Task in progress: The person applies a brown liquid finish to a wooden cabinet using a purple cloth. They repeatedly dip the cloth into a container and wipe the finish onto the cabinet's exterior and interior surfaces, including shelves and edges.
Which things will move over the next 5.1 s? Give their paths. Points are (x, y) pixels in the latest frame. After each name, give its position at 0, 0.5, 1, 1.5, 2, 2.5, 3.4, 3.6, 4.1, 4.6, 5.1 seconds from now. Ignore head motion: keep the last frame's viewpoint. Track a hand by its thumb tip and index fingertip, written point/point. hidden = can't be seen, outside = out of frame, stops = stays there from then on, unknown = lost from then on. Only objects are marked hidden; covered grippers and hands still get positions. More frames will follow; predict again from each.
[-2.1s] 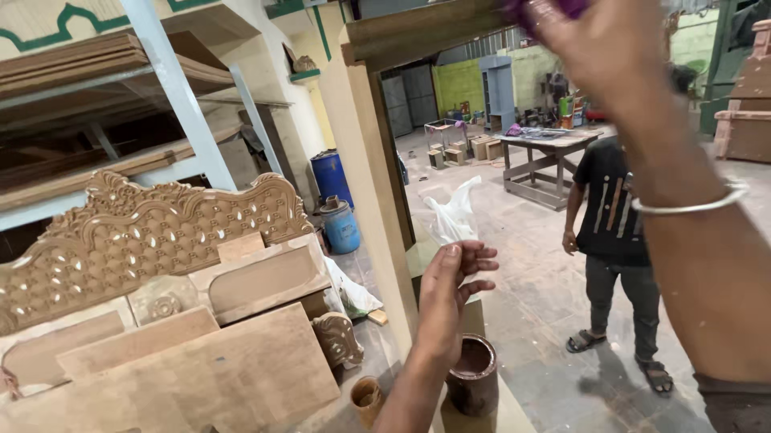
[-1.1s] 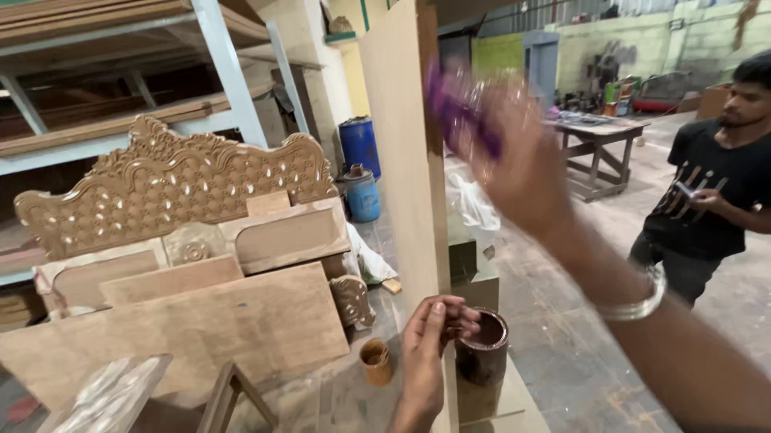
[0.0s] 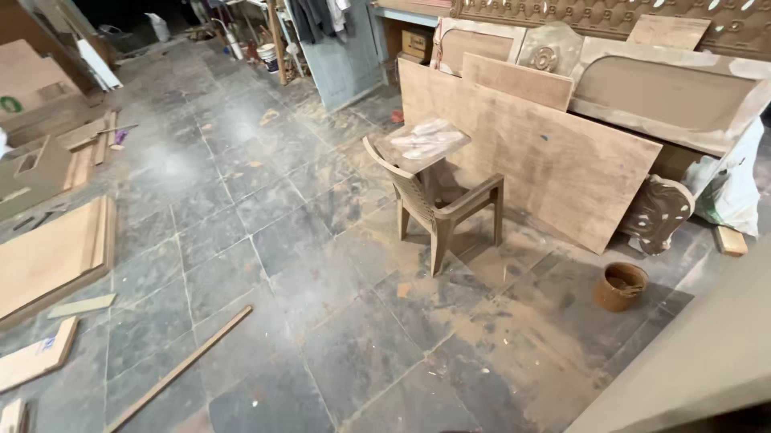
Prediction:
purple cloth: outside outside outside (751, 365) outside outside outside (723, 250) (709, 277) (698, 299) (693, 257)

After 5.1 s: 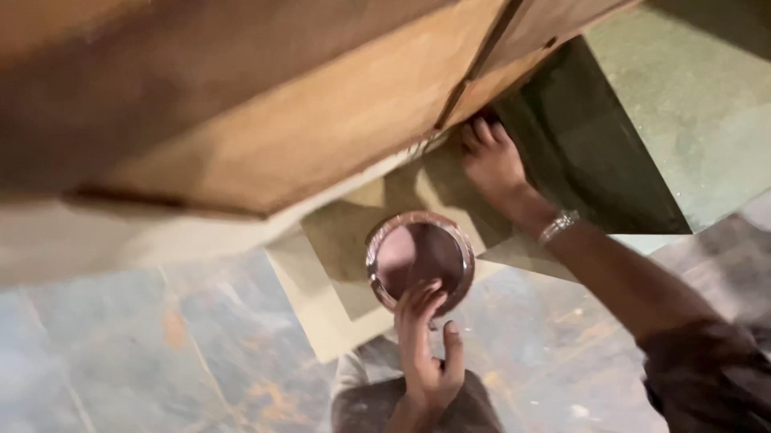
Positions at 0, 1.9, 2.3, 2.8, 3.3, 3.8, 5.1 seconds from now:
purple cloth: (482, 119) (526, 301) (481, 311) (455, 309) (432, 307) (410, 306) hidden
round brown-stained metal pot: (419, 263) (419, 263) (419, 263) (419, 263) (419, 263) (419, 263) (423, 325)
left hand: (452, 325)/(443, 297) (525, 365)/(533, 339) (441, 336)/(443, 307) (421, 323)/(417, 301) (383, 322)/(384, 306) (384, 316)/(387, 302) (397, 321)/(384, 290)
right hand: (475, 170)/(465, 153) (516, 332)/(513, 310) (475, 328)/(487, 298) (434, 333)/(431, 300) (413, 314)/(403, 296) (424, 321)/(409, 295) (427, 341)/(429, 325)

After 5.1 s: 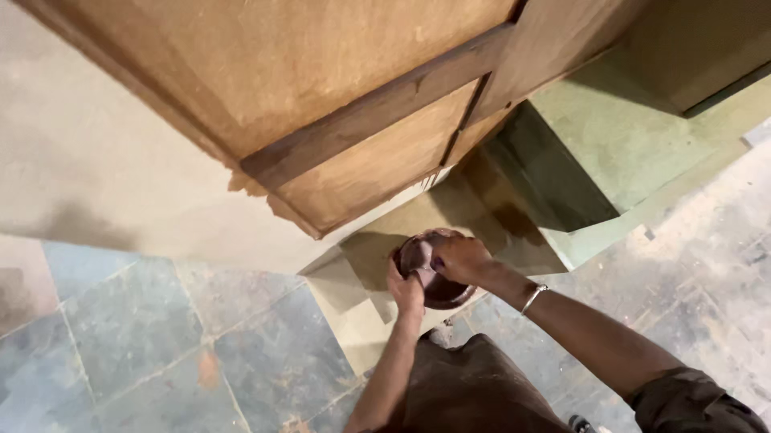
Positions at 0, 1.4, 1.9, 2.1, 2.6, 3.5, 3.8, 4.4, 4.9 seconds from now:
purple cloth: hidden (430, 357) (380, 265) (369, 226) (334, 249) (405, 196) (370, 231) (354, 237) (409, 210)
round brown-stained metal pot: (435, 269) (378, 374) (348, 349) (346, 336) (352, 328) (349, 337) stops
left hand: (413, 271)/(401, 247) (355, 389)/(335, 367) (326, 356)/(312, 334) (328, 351)/(314, 326) (326, 341)/(318, 321) (329, 303)/(333, 297) (307, 306)/(312, 302) (315, 284)/(322, 282) (314, 299)/(323, 300)
right hand: (438, 268)/(439, 259) (436, 343)/(420, 341) (388, 267)/(385, 250) (375, 236)/(377, 223) (331, 255)/(344, 238) (397, 210)/(407, 194) (353, 243)/(373, 229) (352, 249)/(366, 236) (398, 219)/(409, 208)

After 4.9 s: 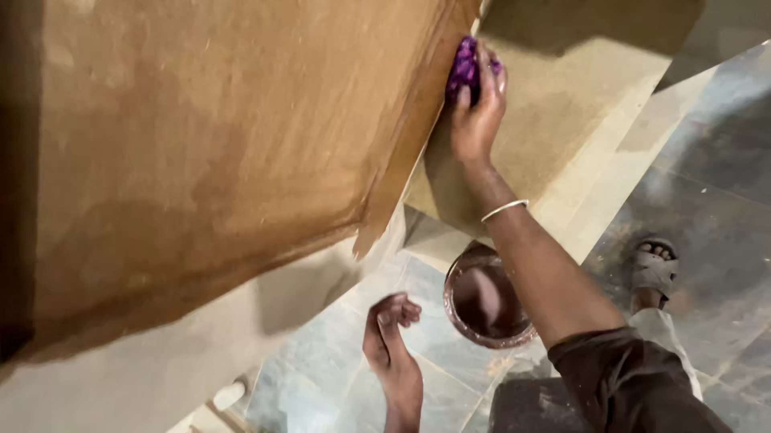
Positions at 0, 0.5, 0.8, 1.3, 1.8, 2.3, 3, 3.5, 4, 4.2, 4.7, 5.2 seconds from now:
purple cloth: (467, 70) (421, 166) (457, 43) (394, 201) (356, 272) outside (453, 74) (436, 245) (543, 108) (484, 229) (633, 55) (579, 50)
left hand: (382, 315)/(402, 303) (386, 323)/(410, 313) (396, 337)/(418, 325) (402, 335)/(415, 316) (393, 354)/(412, 324) (406, 350)/(423, 333) (414, 360)/(430, 342) (415, 353)/(431, 337) (446, 325)/(459, 311) (444, 318)/(458, 303) (487, 310)/(505, 300) (534, 311)/(547, 297)
right hand: (458, 99)/(464, 66) (425, 181)/(428, 147) (458, 81)/(466, 57) (398, 226)/(391, 193) (414, 243)/(407, 208) (471, 4)/outside (468, 112)/(452, 80) (450, 279)/(420, 254) (561, 165)/(524, 136) (515, 277)/(479, 256) (633, 106)/(612, 78) (568, 78)/(558, 56)

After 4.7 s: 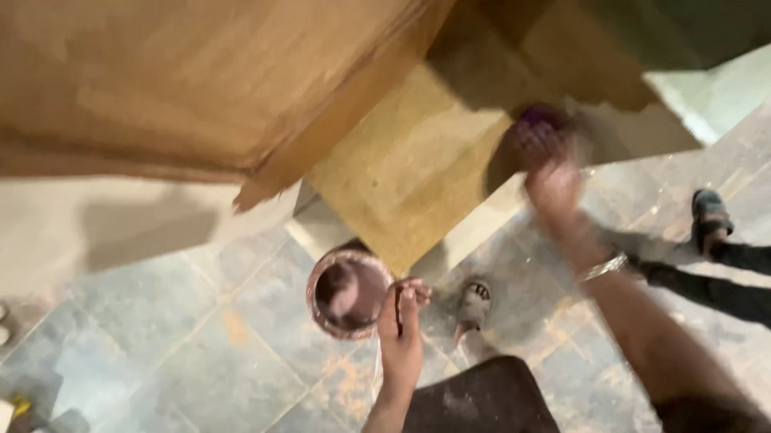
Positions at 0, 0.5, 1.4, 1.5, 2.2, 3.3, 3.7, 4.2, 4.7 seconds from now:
purple cloth: (540, 126) (511, 109) (422, 199) (383, 238) (324, 243) (425, 283) (511, 222) (530, 58) (545, 45)
left hand: (408, 293)/(422, 287) (446, 298)/(455, 289) (414, 303)/(425, 289) (403, 308)/(415, 293) (349, 345)/(362, 333) (366, 334)/(373, 321) (464, 299)/(465, 284) (523, 192)/(524, 182) (532, 183)/(531, 174)
right hand: (531, 162)/(524, 137) (499, 127)/(495, 108) (450, 210)/(420, 192) (430, 225)/(397, 216) (359, 229)/(354, 205) (440, 276)/(432, 263) (529, 215)/(510, 203) (554, 68)/(544, 58) (563, 73)/(544, 57)

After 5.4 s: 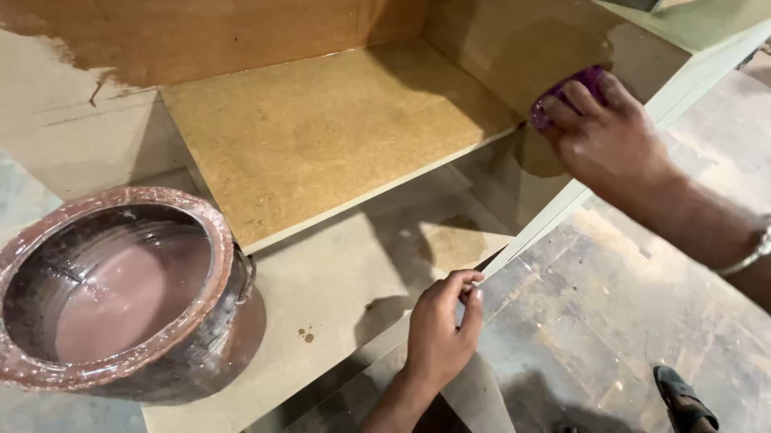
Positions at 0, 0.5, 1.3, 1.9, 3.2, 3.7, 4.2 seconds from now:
purple cloth: (566, 96) (645, 66) (631, 59) (470, 28) (520, 181) (537, 200) (485, 206)
left hand: (480, 293)/(480, 276) (482, 292)/(482, 277) (457, 276)/(453, 253) (462, 283)/(445, 251) (464, 271)/(460, 255) (465, 282)/(457, 264) (461, 267)/(453, 243)
right hand: (566, 155)/(544, 128) (639, 139)/(604, 94) (603, 124)/(582, 67) (476, 75)/(460, 52) (520, 226)/(511, 204) (558, 238)/(532, 220) (488, 227)/(477, 202)

